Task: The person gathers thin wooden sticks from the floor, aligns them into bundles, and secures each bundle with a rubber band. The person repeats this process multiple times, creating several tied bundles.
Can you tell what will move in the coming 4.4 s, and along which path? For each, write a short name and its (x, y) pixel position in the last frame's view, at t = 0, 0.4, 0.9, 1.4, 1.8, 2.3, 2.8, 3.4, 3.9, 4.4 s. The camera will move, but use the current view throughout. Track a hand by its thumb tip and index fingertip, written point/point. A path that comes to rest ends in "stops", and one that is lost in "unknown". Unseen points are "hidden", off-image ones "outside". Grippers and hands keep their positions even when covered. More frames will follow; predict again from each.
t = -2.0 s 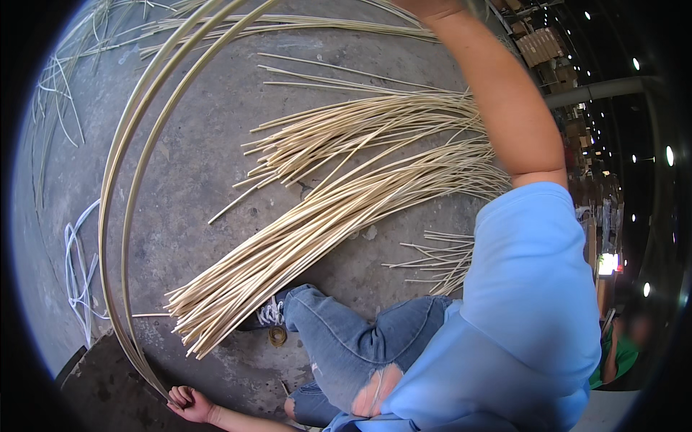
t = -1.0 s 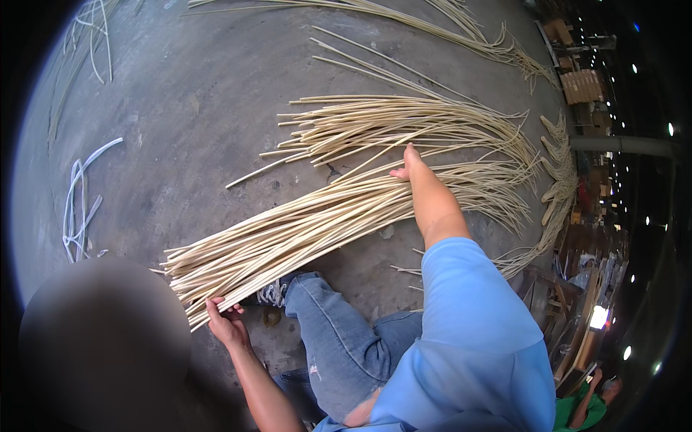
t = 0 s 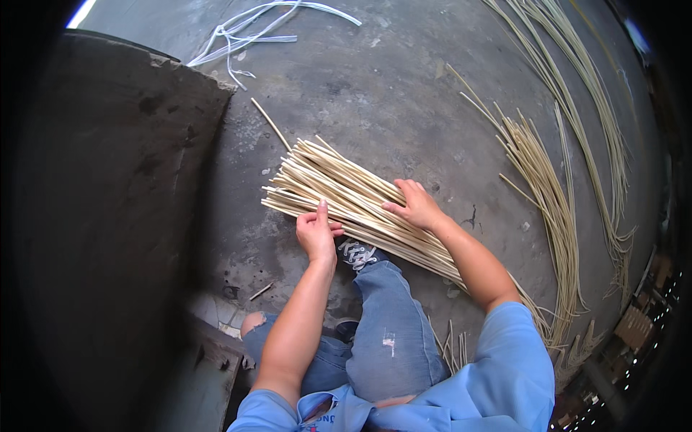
large bundle of thin wooden sticks: (373, 214) (367, 216) (393, 202) (395, 212) (360, 227) (363, 231) (352, 227) (332, 254) (325, 254) (336, 250)
left hand: (319, 198)/(319, 211) (336, 193)/(323, 194) (369, 168)/(345, 164) (402, 187)/(342, 166) (349, 188)/(294, 193) (351, 189)/(313, 185) (282, 195)/(293, 177) (272, 202)/(287, 181) (269, 208)/(287, 178) (319, 228)/(301, 210)
right hand: (381, 205)/(394, 181) (368, 224)/(378, 202) (390, 205)/(383, 183) (421, 215)/(394, 186) (372, 252)/(363, 209) (381, 240)/(362, 217) (383, 240)/(357, 224) (357, 284)/(340, 215) (347, 272)/(331, 224) (342, 258)/(341, 209)

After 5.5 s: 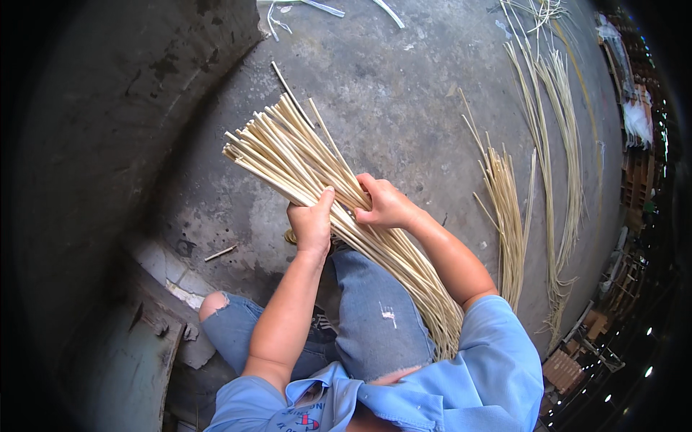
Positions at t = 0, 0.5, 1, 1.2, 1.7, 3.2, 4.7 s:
large bundle of thin wooden sticks: (357, 221) (355, 221) (353, 216) (353, 219) (334, 203) (329, 187) (376, 240)
left hand: (328, 187)/(317, 178) (327, 187)/(318, 178) (322, 184)/(313, 176) (327, 182)/(323, 174) (321, 171)/(311, 167) (306, 144)/(297, 143) (355, 185)/(336, 180)
right hand: (355, 211)/(352, 181) (363, 207)/(357, 178) (353, 197)/(342, 186) (343, 202)/(333, 189) (335, 193)/(327, 186) (302, 197)/(306, 172) (347, 234)/(346, 211)

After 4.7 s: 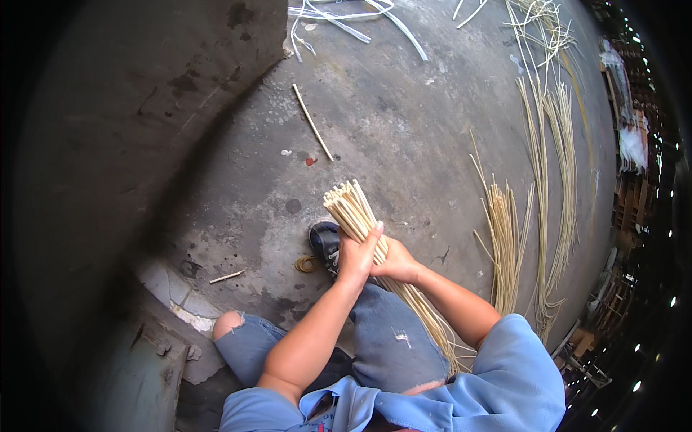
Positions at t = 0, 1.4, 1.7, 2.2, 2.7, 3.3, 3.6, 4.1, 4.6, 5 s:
large bundle of thin wooden sticks: (391, 275) (372, 271) (373, 260) (370, 259) (367, 262) (367, 262) (367, 262) (365, 265) (363, 267) (370, 268)
left hand: (376, 224)/(356, 214) (362, 229)/(341, 208) (331, 233)/(336, 216) (338, 232)/(335, 221) (330, 228)/(328, 222) (322, 215)/(324, 211) (322, 219)/(325, 216) (322, 225)/(325, 222) (318, 224)/(326, 223) (360, 222)/(329, 192)
right hand: (364, 269)/(363, 245) (349, 267)/(349, 237) (363, 269)/(342, 240) (366, 269)/(349, 247) (361, 272)/(343, 248) (361, 274)/(346, 253) (359, 275)/(340, 244) (358, 282)/(335, 252) (355, 282)/(334, 255) (358, 278)/(343, 250)

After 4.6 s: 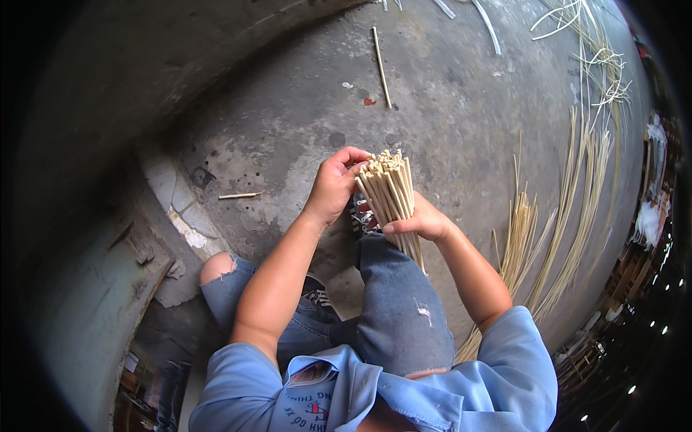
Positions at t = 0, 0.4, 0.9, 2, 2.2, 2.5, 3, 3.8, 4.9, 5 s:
large bundle of thin wooden sticks: (398, 216) (405, 218) (406, 221) (406, 229) (405, 229) (406, 229) (404, 229) (412, 244) stops
yellow rubber band: hidden hidden hidden (328, 204) (323, 202) (341, 199) (367, 209) (372, 163) (350, 235) (363, 231)
left hand: (365, 157)/(371, 160) (416, 163)/(387, 128) (407, 165)/(398, 130) (323, 202)/(318, 202) (319, 198)/(315, 198) (338, 195)/(334, 195) (369, 207)/(367, 207) (380, 195)/(393, 149) (311, 309)/(294, 311) (303, 339)/(283, 338)
right hand: (386, 230)/(369, 197) (388, 226)/(377, 195) (391, 227)/(380, 201) (384, 226)/(378, 199) (383, 226)/(376, 197) (384, 227)/(372, 196) (383, 227)/(371, 197) (377, 225)/(368, 196) (373, 220)/(376, 191) (378, 217)/(381, 189)

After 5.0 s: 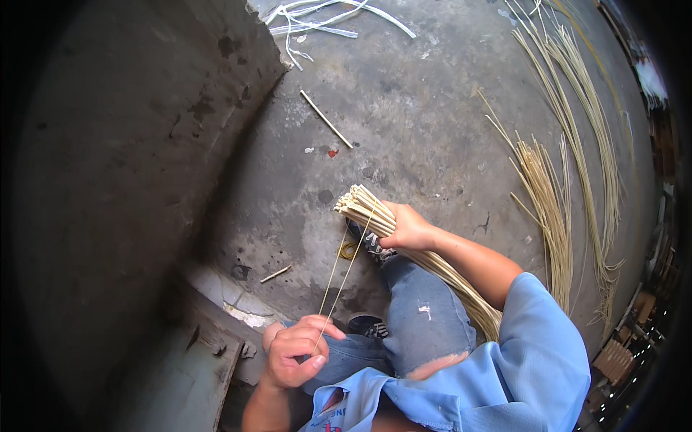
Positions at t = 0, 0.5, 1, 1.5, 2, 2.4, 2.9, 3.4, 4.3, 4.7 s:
large bundle of thin wooden sticks: (419, 254) (422, 252) (417, 251) (426, 257) (410, 254) (416, 246) (419, 236) (431, 244) (418, 248) (417, 251)
yellow rubber band: (346, 265) (337, 247) (350, 218) (347, 202) (345, 188) (352, 218) (359, 238) (346, 228) (355, 198) (366, 199)
left hand: (327, 361)/(316, 365) (292, 269)/(285, 243) (349, 223)/(341, 186) (414, 201)/(410, 201) (333, 123)/(352, 153) (312, 279)/(320, 283) (353, 314)/(333, 317) (310, 242)/(306, 211) (360, 193)/(355, 174) (375, 188)/(364, 192)
right hand: (378, 242)/(372, 217) (387, 245)/(374, 219) (383, 251)/(366, 223) (379, 246)/(363, 216) (371, 258)/(353, 232) (377, 243)/(367, 216) (384, 227)/(374, 202) (396, 236)/(382, 207) (376, 241)/(366, 212) (375, 244)/(366, 216)

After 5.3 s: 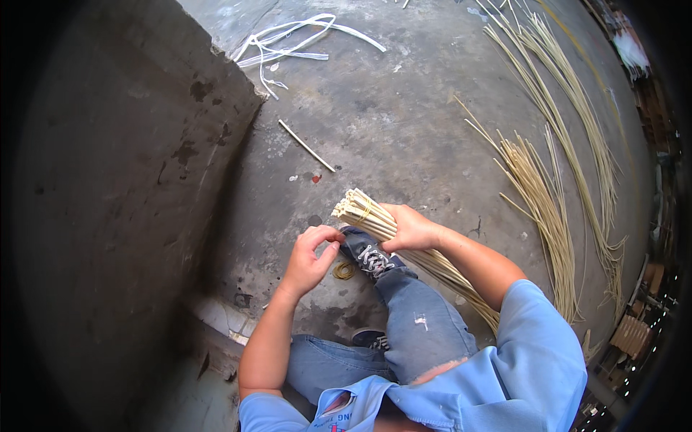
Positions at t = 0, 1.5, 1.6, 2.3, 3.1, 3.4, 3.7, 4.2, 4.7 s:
yellow rubber band: (362, 217) (366, 220) (367, 218) (367, 211) (367, 203) (368, 208) stops
left hand: (336, 248)/(341, 237) (348, 223)/(362, 174) (351, 222)/(362, 169) (358, 189)/(351, 179) (368, 202)/(350, 174) (366, 216)/(367, 175) (369, 198)/(366, 186) (370, 197)/(375, 185) (343, 221)/(328, 208)
right hand: (382, 247)/(373, 223) (383, 248)/(368, 235) (385, 244)/(367, 233) (381, 247)/(389, 219) (374, 244)/(369, 213) (381, 245)/(371, 225) (367, 250)/(379, 200) (376, 238)/(375, 207) (364, 232)/(367, 207)

